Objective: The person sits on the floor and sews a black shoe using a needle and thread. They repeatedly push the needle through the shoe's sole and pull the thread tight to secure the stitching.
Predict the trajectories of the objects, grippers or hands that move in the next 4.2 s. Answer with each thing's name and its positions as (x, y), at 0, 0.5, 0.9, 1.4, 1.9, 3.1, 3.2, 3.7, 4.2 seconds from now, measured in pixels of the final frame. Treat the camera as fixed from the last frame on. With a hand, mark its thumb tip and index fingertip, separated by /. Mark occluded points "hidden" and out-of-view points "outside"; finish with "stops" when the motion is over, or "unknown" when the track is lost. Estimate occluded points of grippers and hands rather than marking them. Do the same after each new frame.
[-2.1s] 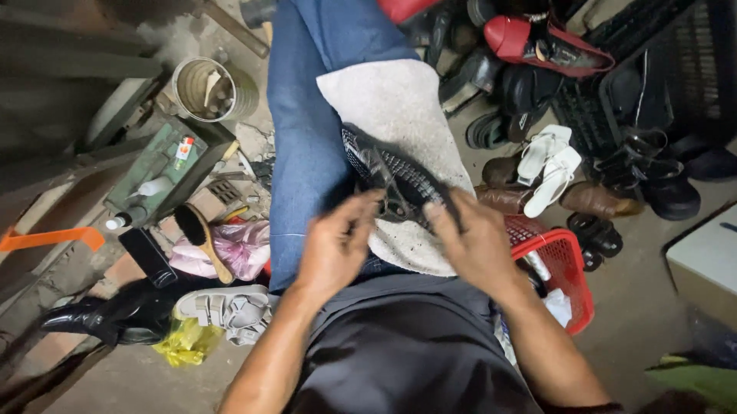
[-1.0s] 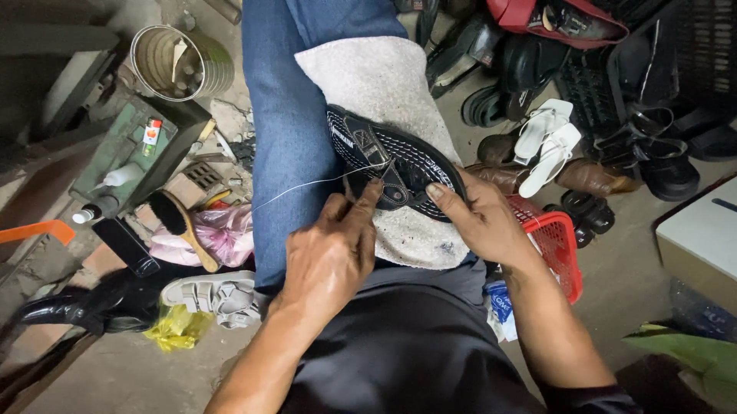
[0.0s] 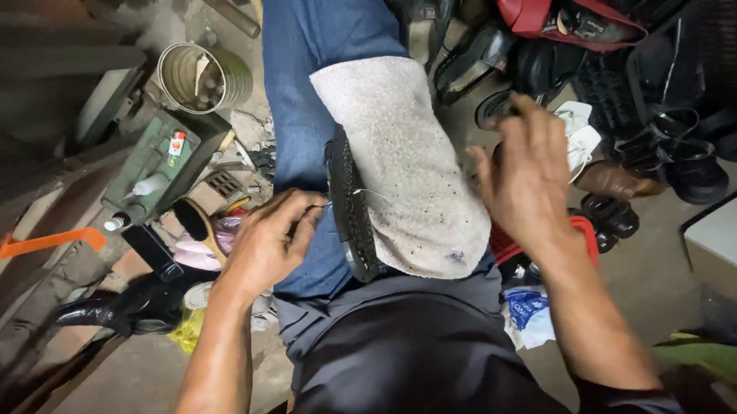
black sandal with white stitching: (350, 204) (361, 201) (360, 202) (360, 199) (370, 194) (387, 175) (391, 174) (378, 181) (368, 187)
sewing awl needle: (325, 204) (347, 200) (338, 203) (306, 219) (329, 208) (348, 221) (329, 261) (170, 328) (353, 222)
white thread: (359, 192) (368, 196) (372, 199) (325, 207) (354, 191) (374, 191) (366, 208) (321, 221) (368, 204)
left hand: (321, 210)/(332, 204) (349, 209)/(342, 205) (355, 220)/(333, 204) (326, 227)/(301, 241) (346, 200)/(351, 192) (376, 215)/(382, 214) (358, 270)/(357, 259) (176, 324)/(177, 336) (358, 222)/(365, 203)
right hand: (475, 149)/(492, 130) (404, 227)/(384, 226) (394, 215)/(366, 176) (421, 236)/(403, 243) (390, 238)/(388, 187) (412, 212)/(428, 217) (420, 200)/(432, 207) (484, 177)/(488, 175) (392, 265)/(397, 179)

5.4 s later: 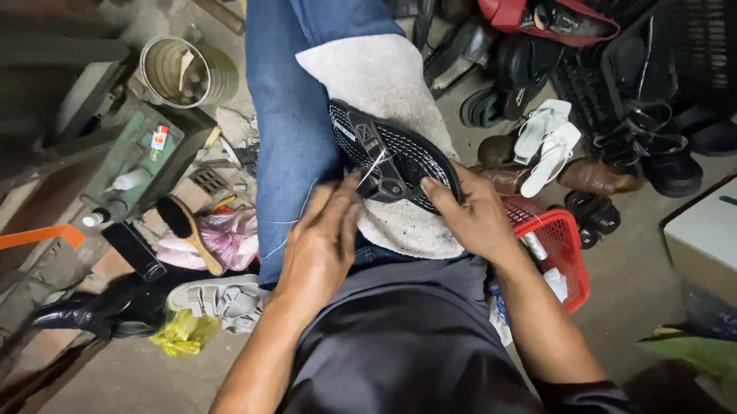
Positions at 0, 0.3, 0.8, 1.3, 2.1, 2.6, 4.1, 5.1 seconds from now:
black sandal with white stitching: (393, 155) (392, 154) (389, 154) (369, 165) (347, 184) (328, 187) (371, 178) (356, 186)
sewing awl needle: (357, 187) (383, 174) (377, 174) (351, 181) (332, 185) (240, 227) (343, 188) (268, 240)
white thread: (309, 204) (298, 213) hidden hidden (364, 171) (282, 206) (358, 189) (319, 216)
left hand: (355, 204)/(363, 175) (371, 202)/(389, 173) (348, 213)/(375, 184) (347, 188)/(370, 174) (341, 202)/(332, 189) (270, 235)/(235, 244) (348, 182)/(350, 185) (272, 238)/(264, 211)
right hand: (427, 187)/(426, 194) (426, 183)/(428, 195) (414, 191)/(419, 195) (386, 219)/(393, 182) (381, 182)/(367, 168) (377, 180)/(361, 164) (396, 218)/(425, 227) (381, 252)/(377, 175)

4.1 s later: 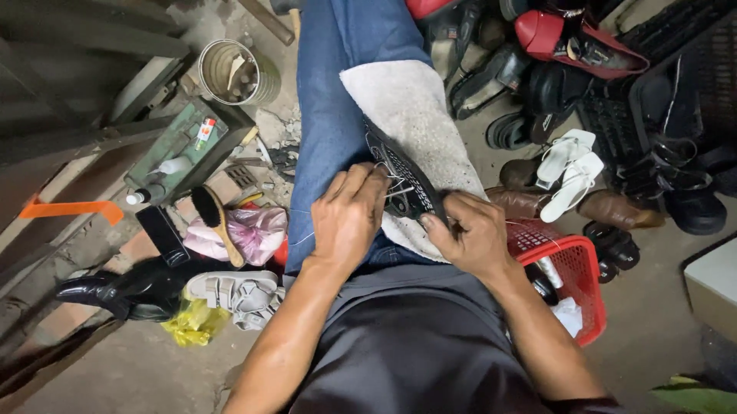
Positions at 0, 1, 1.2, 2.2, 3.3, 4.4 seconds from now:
black sandal with white stitching: (404, 178) (391, 182) (401, 178) (443, 153) (438, 145) (385, 175)
sewing awl needle: (378, 184) (299, 230) (387, 216) (297, 195) (443, 155) (372, 177)
white thread: (394, 184) (353, 208) (363, 199) (359, 176) (370, 158) (397, 170)
left hand: (383, 179)/(385, 182) (303, 228)/(299, 201) (393, 229)/(399, 209) (297, 226)/(300, 207) (414, 182)/(448, 162) (372, 180)/(369, 182)
right hand: (426, 217)/(451, 230) (409, 247)/(412, 173) (423, 245)/(448, 221) (489, 164)/(480, 184) (471, 174)/(470, 188) (410, 189)/(412, 182)

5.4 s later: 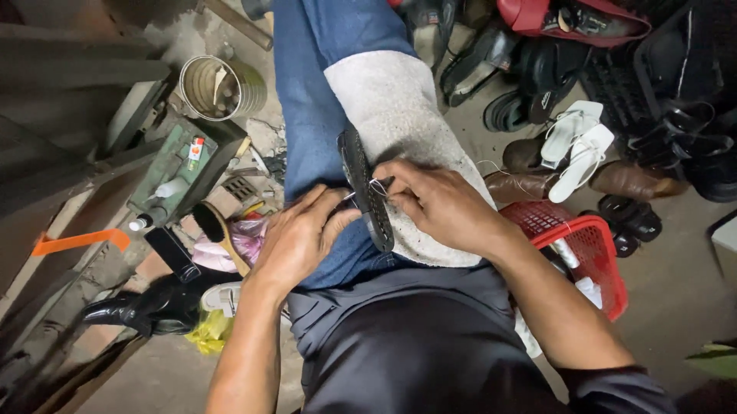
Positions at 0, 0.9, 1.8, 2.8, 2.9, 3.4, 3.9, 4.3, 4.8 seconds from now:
black sandal with white stitching: (365, 187) (348, 195) (394, 169) (398, 170) (396, 168) (392, 170) (392, 173) (383, 174) (377, 179)
sewing awl needle: (347, 199) (267, 249) (378, 190) (309, 215) (351, 222) (351, 210) (265, 297) (291, 271) (321, 242)
white thread: (378, 187) (304, 218) (307, 199) (358, 197) (374, 186) (375, 188) (348, 209) (315, 215) (357, 189)
left hand: (359, 215)/(352, 200) (300, 248)/(265, 199) (377, 182)/(388, 179) (325, 197)/(322, 203) (378, 203)/(372, 205) (362, 205)/(354, 220) (293, 293)/(283, 307) (156, 369)/(161, 389) (327, 233)/(311, 194)
right hand: (395, 197)/(375, 174) (429, 253)/(407, 255) (419, 199)/(433, 209) (422, 197)/(436, 208) (422, 196)/(435, 209) (418, 205)/(427, 207) (418, 212)/(415, 173) (411, 217)/(422, 185) (623, 130)/(619, 140)

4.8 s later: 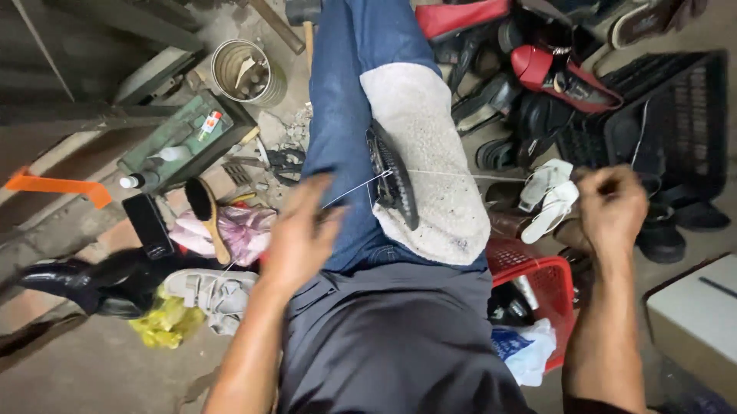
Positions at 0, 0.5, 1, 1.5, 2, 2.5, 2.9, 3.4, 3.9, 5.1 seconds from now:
black sandal with white stitching: (391, 176) (392, 171) (410, 162) (421, 160) (440, 155) (440, 155) (424, 166) (389, 174) (402, 175) (383, 177)
sewing awl needle: (337, 217) (363, 201) (389, 201) (405, 197) (446, 165) (449, 166) (401, 184) (356, 187) (369, 184) (277, 216)
white thread: (371, 182) (369, 184) (322, 206) (333, 203) (377, 174) (379, 171) (382, 174) (386, 176) (410, 169) (336, 191)
left hand: (343, 211)/(337, 172) (382, 192)/(393, 180) (400, 195)/(415, 177) (416, 191)/(432, 174) (429, 199)/(446, 173) (424, 197)/(447, 172) (383, 203)/(410, 184) (341, 195)/(355, 190) (381, 193)/(378, 181) (311, 223)/(271, 229)
right hand: (598, 175)/(593, 183) (436, 168)/(437, 185) (428, 212)/(440, 199) (429, 193)/(444, 200) (467, 177)/(470, 205) (467, 176)/(467, 203) (434, 200)/(433, 193) (485, 163)/(504, 152) (437, 201)/(432, 192) (416, 191)/(399, 187)

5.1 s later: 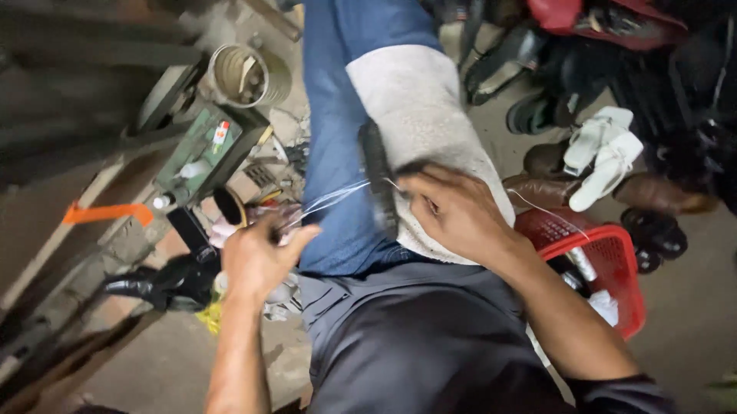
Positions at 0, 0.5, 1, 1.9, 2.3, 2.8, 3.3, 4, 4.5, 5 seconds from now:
black sandal with white stitching: (378, 178) (372, 174) (400, 168) (382, 177) (397, 171) (387, 176) (401, 167) (438, 154) (442, 146) (438, 151)
sewing awl needle: (284, 225) (323, 206) (366, 225) (322, 246) (213, 327) (276, 289) (394, 218) (435, 186) (452, 165) (448, 167)
white thread: (334, 197) (360, 178) (362, 181) (366, 194) (343, 214) (347, 211) (312, 228) (340, 213) stops
left hand: (317, 229)/(282, 237) (342, 196)/(338, 189) (385, 235)/(386, 225) (354, 247)/(346, 251) (229, 325)/(224, 329) (275, 236)/(259, 206) (396, 207)/(409, 185) (436, 200)/(447, 174) (427, 201)/(449, 175) (427, 200)/(451, 174)
right hand: (415, 190)/(395, 188) (373, 228)/(380, 158) (423, 205)/(422, 173) (485, 167)/(492, 141) (452, 187)/(429, 173) (420, 180)/(413, 142) (430, 205)/(431, 153) (462, 176)/(474, 187) (478, 168)/(468, 175) (472, 176)/(468, 180)

